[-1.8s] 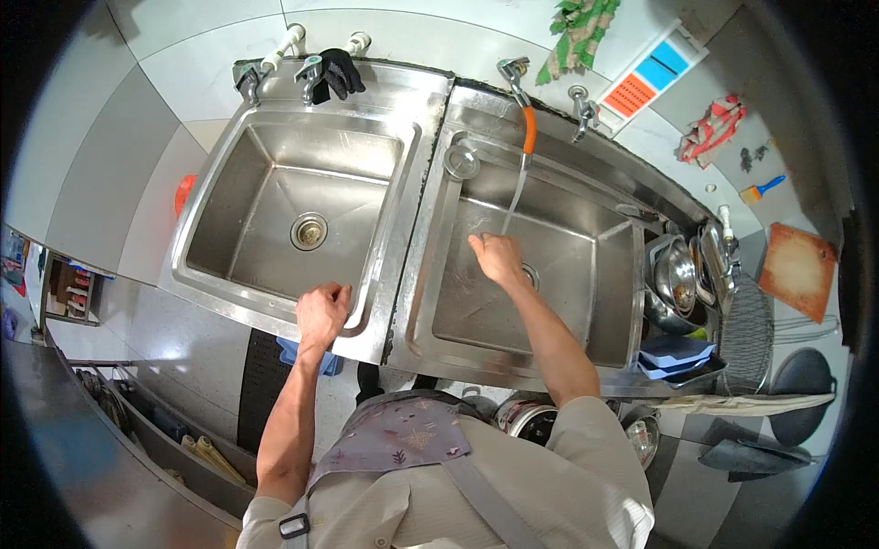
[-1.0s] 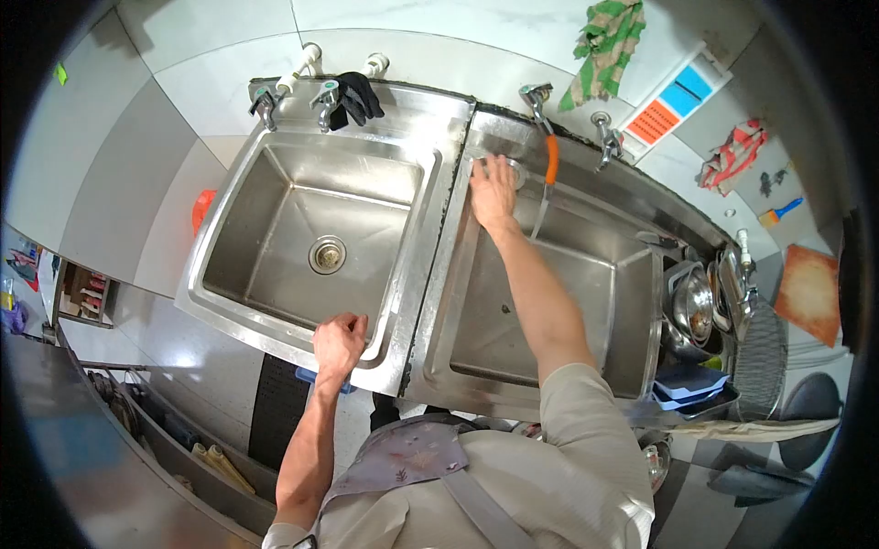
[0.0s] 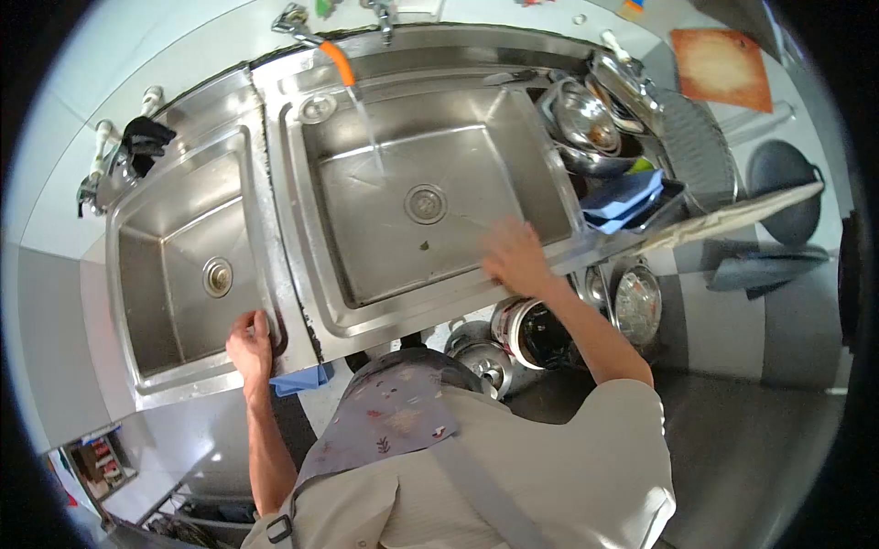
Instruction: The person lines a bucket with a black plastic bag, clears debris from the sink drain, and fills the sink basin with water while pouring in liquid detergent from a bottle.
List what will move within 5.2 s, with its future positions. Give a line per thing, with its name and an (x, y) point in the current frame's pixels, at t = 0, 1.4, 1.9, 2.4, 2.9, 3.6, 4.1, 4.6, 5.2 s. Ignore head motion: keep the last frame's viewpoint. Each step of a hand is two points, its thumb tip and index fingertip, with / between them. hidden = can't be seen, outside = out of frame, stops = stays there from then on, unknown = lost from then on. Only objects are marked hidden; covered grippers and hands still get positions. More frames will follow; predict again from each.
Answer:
left hand: (259, 313)/(254, 315) (375, 293)/(372, 289) (367, 288)/(364, 285) (361, 289)/(359, 288) (364, 290)/(362, 288) (360, 285)/(354, 280) (355, 281)/(345, 269) (354, 280)/(348, 274) (354, 281)/(352, 278)
right hand: (488, 268)/(487, 239) (336, 83)/(343, 72) (360, 67)/(360, 59) (362, 61)/(367, 50) (363, 66)/(366, 59) (347, 81)/(356, 80) (337, 90)/(345, 88) (354, 69)/(363, 55) (358, 75)/(362, 62)

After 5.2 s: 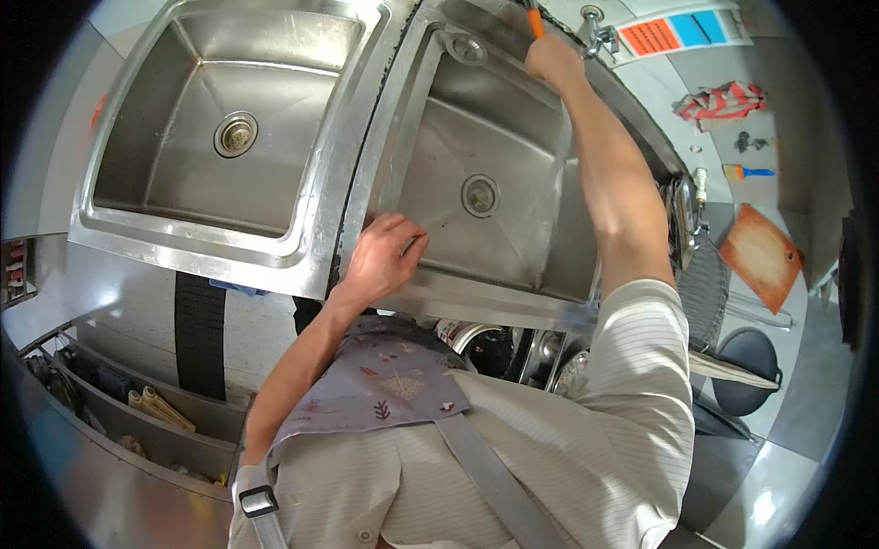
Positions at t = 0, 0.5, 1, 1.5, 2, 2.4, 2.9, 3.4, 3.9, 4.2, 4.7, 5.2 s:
right hand: (536, 59)/(543, 50) (542, 48)/(547, 45) (503, 51)/(505, 57) (519, 48)/(533, 48) (513, 53)/(531, 49) (497, 47)/(511, 48) (502, 45)/(515, 50) outside (487, 94)/(495, 77) (505, 204)/(507, 203) (523, 222)/(523, 216) (536, 222)/(535, 222)

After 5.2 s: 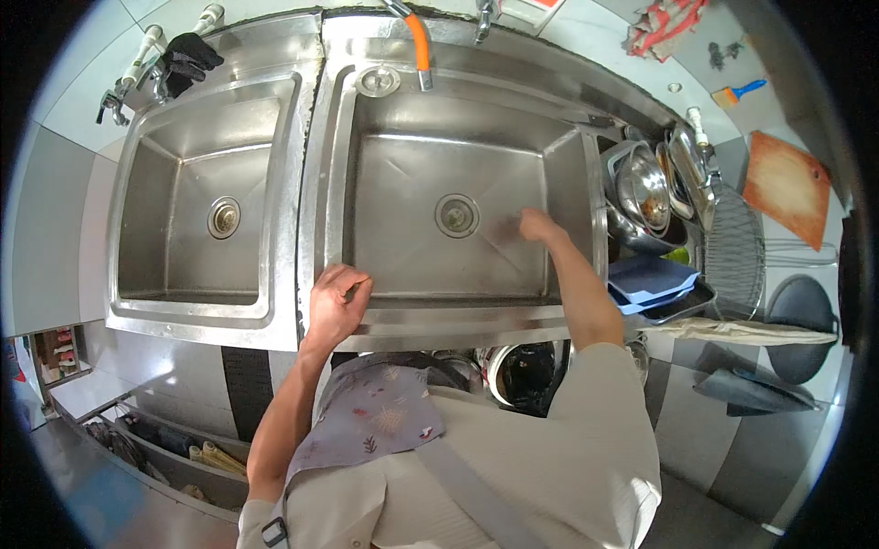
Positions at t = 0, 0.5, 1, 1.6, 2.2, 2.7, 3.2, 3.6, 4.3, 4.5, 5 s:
left hand: (367, 284)/(365, 280) (367, 282)/(367, 279) (366, 280)/(367, 277) (367, 280)/(367, 278) (368, 285)/(367, 281) (375, 283)/(372, 279) (386, 289)/(382, 285) (386, 290)/(381, 286) (387, 287)/(382, 282) stops
right hand: (522, 226)/(523, 225) (498, 206)/(494, 194) (512, 204)/(510, 192) (502, 237)/(498, 229) (454, 259)/(452, 253) (514, 241)/(516, 231) (532, 282)/(538, 277) (537, 283)/(538, 284) (536, 281)/(537, 283) (530, 281)/(533, 282) (509, 222)/(514, 221)

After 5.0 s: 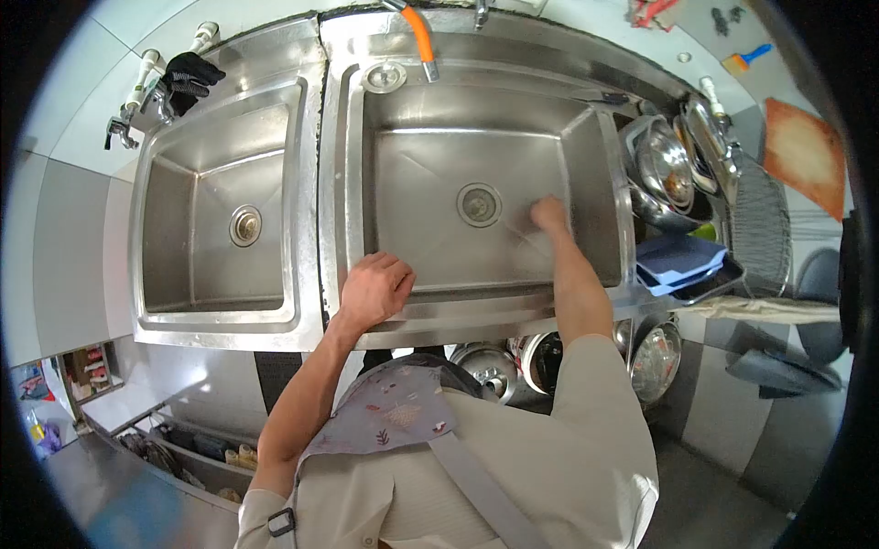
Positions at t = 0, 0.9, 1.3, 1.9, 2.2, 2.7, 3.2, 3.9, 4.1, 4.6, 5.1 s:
round metal drain stopper: (385, 77) (385, 77) (381, 73) (466, 163) (492, 200) (476, 203) stops
right hand: (532, 208)/(537, 206) (472, 187)/(469, 171) (375, 97)/(371, 80) (467, 171)/(469, 165) (498, 213)/(493, 202) (492, 245)/(485, 233) (480, 221)/(474, 208) (479, 204)/(479, 203) (479, 203)/(481, 202) (485, 214)/(481, 200) (476, 212)/(473, 194)

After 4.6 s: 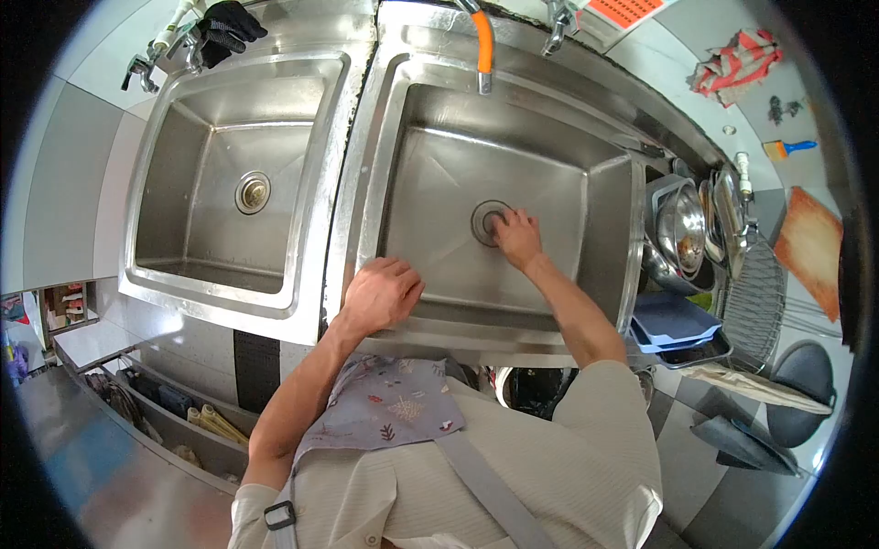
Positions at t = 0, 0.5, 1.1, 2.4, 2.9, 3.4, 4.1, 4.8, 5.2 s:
right hand: (499, 235)/(498, 220) (490, 231)/(491, 212) (445, 14)/outside (558, 5)/(580, 11) (590, 26)/(593, 26) (573, 22)/(558, 25) (570, 7)/(580, 18) (564, 7)/(588, 23) (569, 43)/(590, 55)

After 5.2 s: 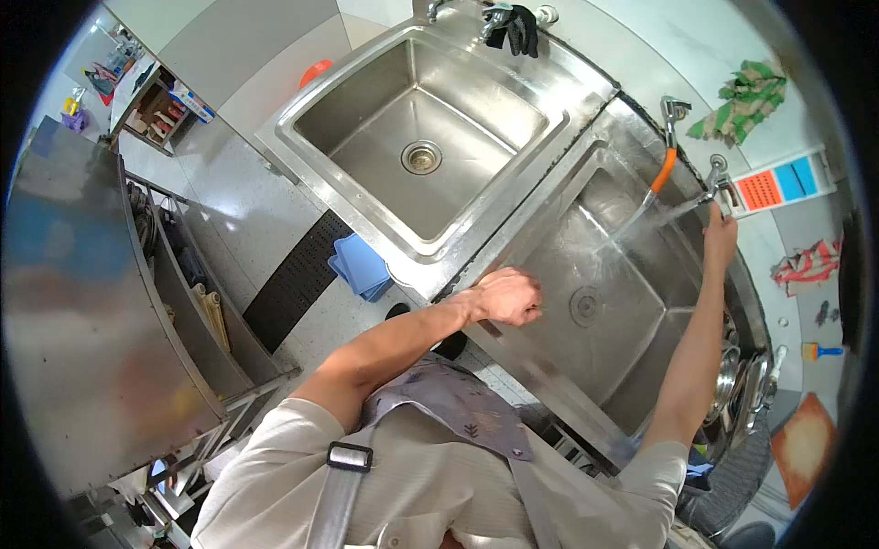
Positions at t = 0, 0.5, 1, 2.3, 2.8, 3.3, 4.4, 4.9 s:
yellow detergent pump bottle: hidden (316, 186) (316, 186) (325, 173) (291, 175) (209, 208) (471, 229) (526, 230)
left hand: (535, 312)/(525, 304) (512, 335)/(516, 322) (333, 299)/(334, 294) (222, 220)/(226, 224) (249, 186)/(254, 180) (215, 201)/(218, 191) (476, 134)/(482, 129) (507, 157)/(521, 154)
right hand: (713, 202)/(720, 218) (626, 342)/(630, 339) (504, 282)/(520, 275) (329, 170)/(338, 172) (292, 181)/(301, 180) (215, 217)/(223, 208) (362, 356)/(371, 348) (485, 291)/(498, 274)

